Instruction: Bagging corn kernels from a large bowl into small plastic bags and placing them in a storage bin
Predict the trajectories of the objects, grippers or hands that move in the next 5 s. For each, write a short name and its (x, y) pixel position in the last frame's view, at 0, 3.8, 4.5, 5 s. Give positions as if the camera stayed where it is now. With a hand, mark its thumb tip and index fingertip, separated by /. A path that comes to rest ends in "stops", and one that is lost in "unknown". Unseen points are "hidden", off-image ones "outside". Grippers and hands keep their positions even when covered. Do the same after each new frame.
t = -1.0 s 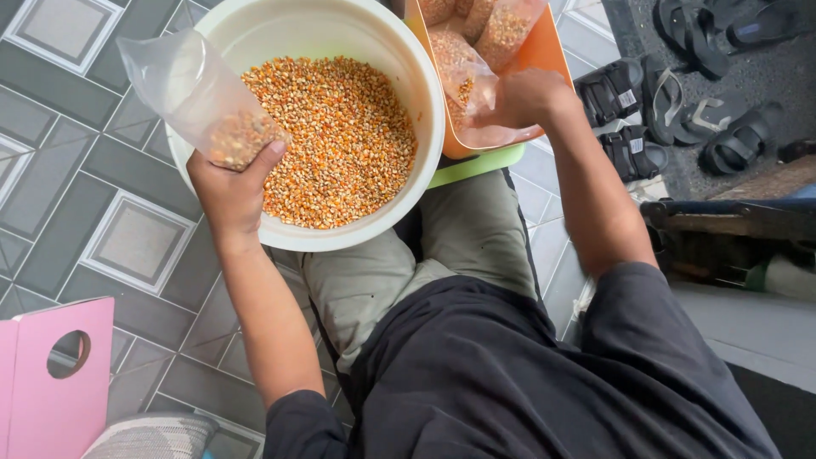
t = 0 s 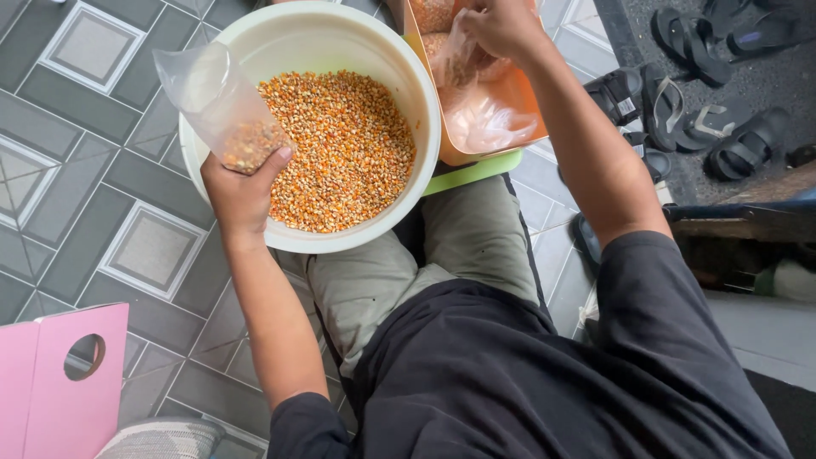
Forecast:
clear plastic bag filled with corn: (462, 57) (471, 116) (463, 76) (457, 59)
right hand: (468, 22)/(462, 30) (455, 47)/(471, 36) (485, 49)/(477, 45) (488, 75)/(496, 86)

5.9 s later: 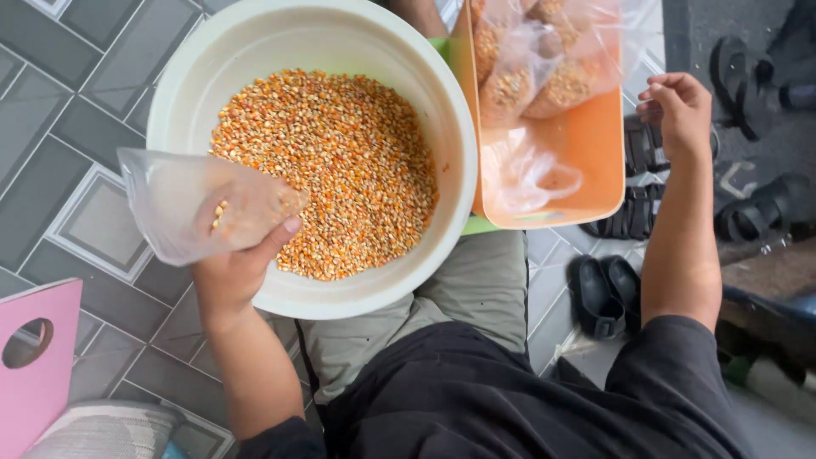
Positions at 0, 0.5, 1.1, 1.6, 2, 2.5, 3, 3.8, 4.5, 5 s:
clear plastic bag partly filled with corn: (217, 207) (200, 253) (140, 313) (136, 317) (149, 302) (125, 209) (59, 219) (103, 206) (208, 163) (225, 131)
left hand: (287, 220)/(237, 191) (276, 252)/(248, 206) (166, 341)/(123, 291) (159, 344)/(116, 292) (179, 325)/(135, 276) (251, 200)/(177, 152) (194, 241)/(142, 207) (207, 239)/(178, 210) (257, 229)/(224, 188) (268, 210)/(244, 175)
right hand: (650, 83)/(648, 79) (576, 69)/(581, 64) (564, 119)/(565, 110) (565, 152)/(564, 142) (578, 120)/(576, 109) (573, 157)/(570, 147) (584, 213)/(578, 213) (327, 228)/(321, 213) (297, 177)/(298, 167) (250, 96)/(253, 79)

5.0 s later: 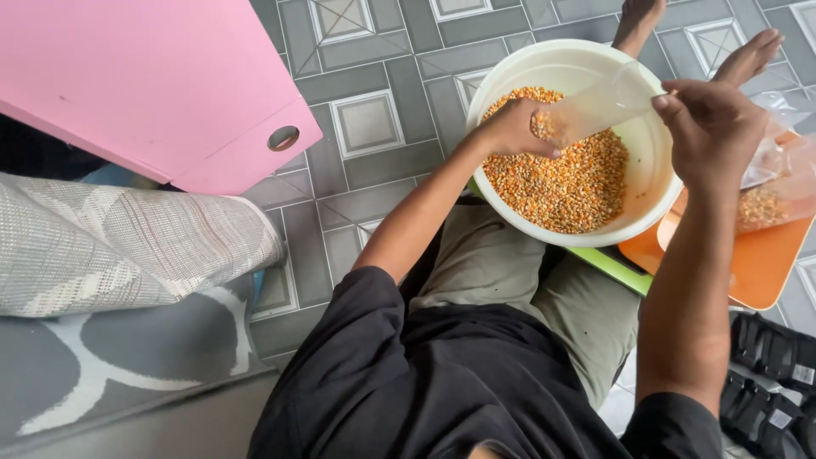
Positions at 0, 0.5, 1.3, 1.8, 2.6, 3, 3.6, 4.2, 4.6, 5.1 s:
clear plastic bag partly filled with corn: (589, 108) (568, 126) (562, 113) (550, 105) (560, 105) (540, 99) (528, 106) (539, 97) (538, 124) (549, 142)
orange plastic storage bin: (733, 223) (733, 223) (733, 223) (733, 223) (733, 223) (733, 223) (728, 241) stops
left hand: (558, 160)/(560, 137) (551, 168)/(553, 141) (555, 165)/(554, 138) (554, 153)/(556, 125) (554, 156)/(550, 129) (536, 146)/(528, 121) (532, 155)/(524, 126) (539, 150)/(534, 124) (527, 162)/(523, 136) (516, 172)/(521, 146)
right hand: (659, 96)/(666, 91) (610, 109)/(620, 93) unknown

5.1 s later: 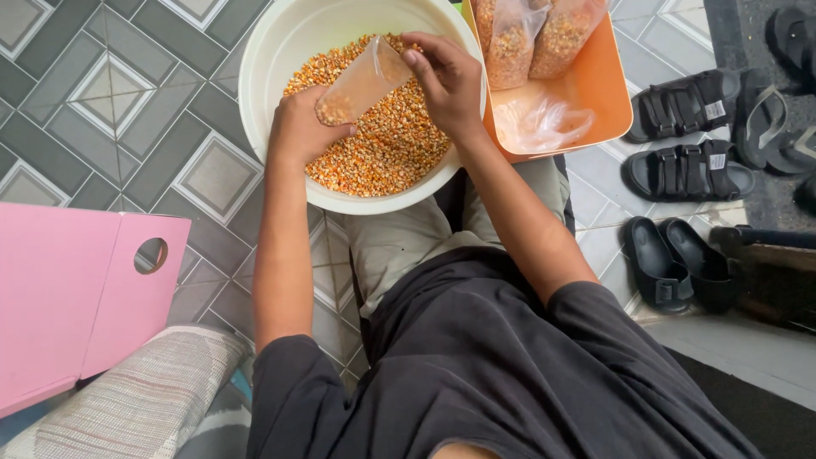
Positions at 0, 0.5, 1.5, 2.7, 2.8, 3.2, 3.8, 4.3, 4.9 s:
clear plastic bag partly filled with corn: (361, 84) (359, 89) (345, 74) (358, 83) (330, 65) (282, 52) (361, 84) (363, 90) (365, 90)
left hand: (355, 133)/(340, 107) (356, 135)/(342, 107) (354, 120)/(332, 98) (358, 126)/(337, 107) (352, 111)/(326, 92) (332, 94)/(307, 72) (356, 129)/(335, 110) (356, 136)/(342, 109) (356, 136)/(342, 110)
right hand: (407, 55)/(405, 38) (397, 68)/(389, 49) (403, 57)/(403, 49) (420, 64)/(401, 46) (413, 64)/(406, 65) (393, 143)/(393, 140) (408, 60)/(406, 46) (397, 67)/(398, 48) (397, 67)/(396, 45)

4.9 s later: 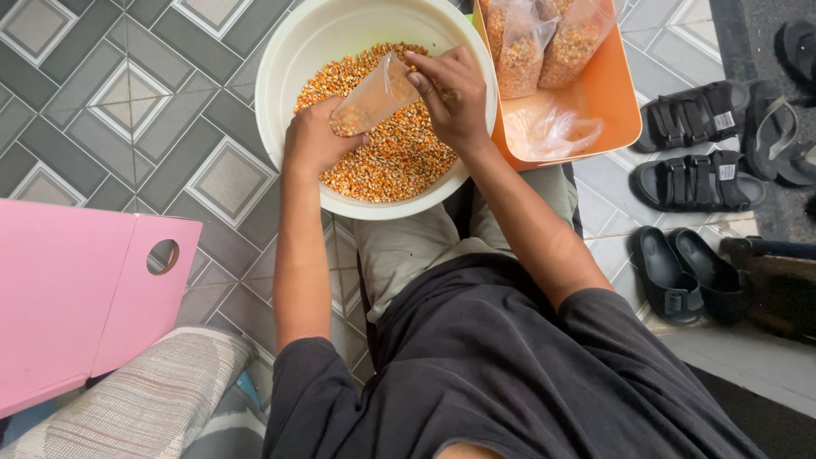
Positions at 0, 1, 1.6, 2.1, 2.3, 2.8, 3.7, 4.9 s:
clear plastic bag partly filled with corn: (375, 97) (356, 86) (301, 80) (368, 99) (371, 102) (367, 103) (350, 85) (368, 101)
left hand: (366, 141)/(352, 116) (367, 127)/(348, 104) (348, 127)/(320, 99) (365, 144)/(348, 123) (367, 146)/(353, 124) (368, 147)/(352, 126) (361, 126)/(339, 107) (368, 141)/(358, 109)
right hand: (408, 75)/(408, 53) (430, 69)/(415, 58) (397, 143)/(402, 140) (407, 75)/(409, 63) (403, 80)/(404, 62) (400, 87)/(393, 67) (396, 99)/(394, 98) (393, 83)/(395, 68)

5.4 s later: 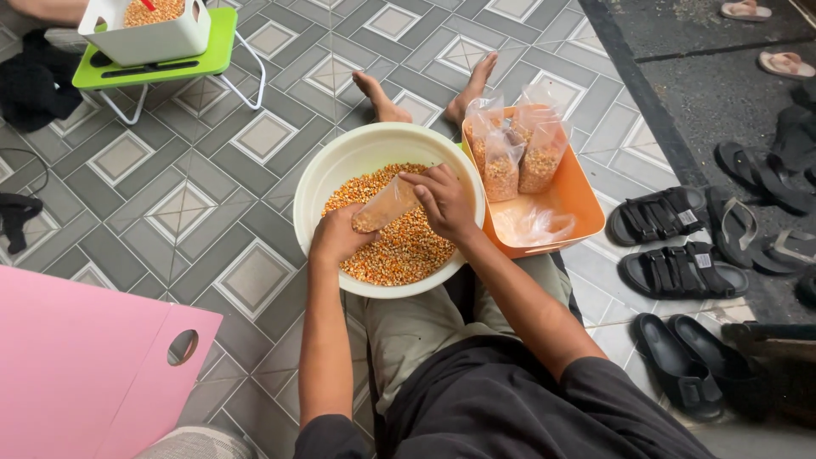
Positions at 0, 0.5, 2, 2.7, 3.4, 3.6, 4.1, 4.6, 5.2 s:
clear plastic bag partly filled with corn: (384, 205) (371, 194) (385, 202) (374, 195) (385, 206) (384, 210) (382, 203) (372, 196) (381, 202)
right hand: (419, 185)/(403, 174) (412, 245)/(411, 235) (424, 182)/(411, 171) (404, 215)/(406, 211) (407, 191)/(406, 177) (405, 193)/(403, 181) (416, 183)/(407, 172) (411, 242)/(413, 237) (408, 187)/(407, 180)

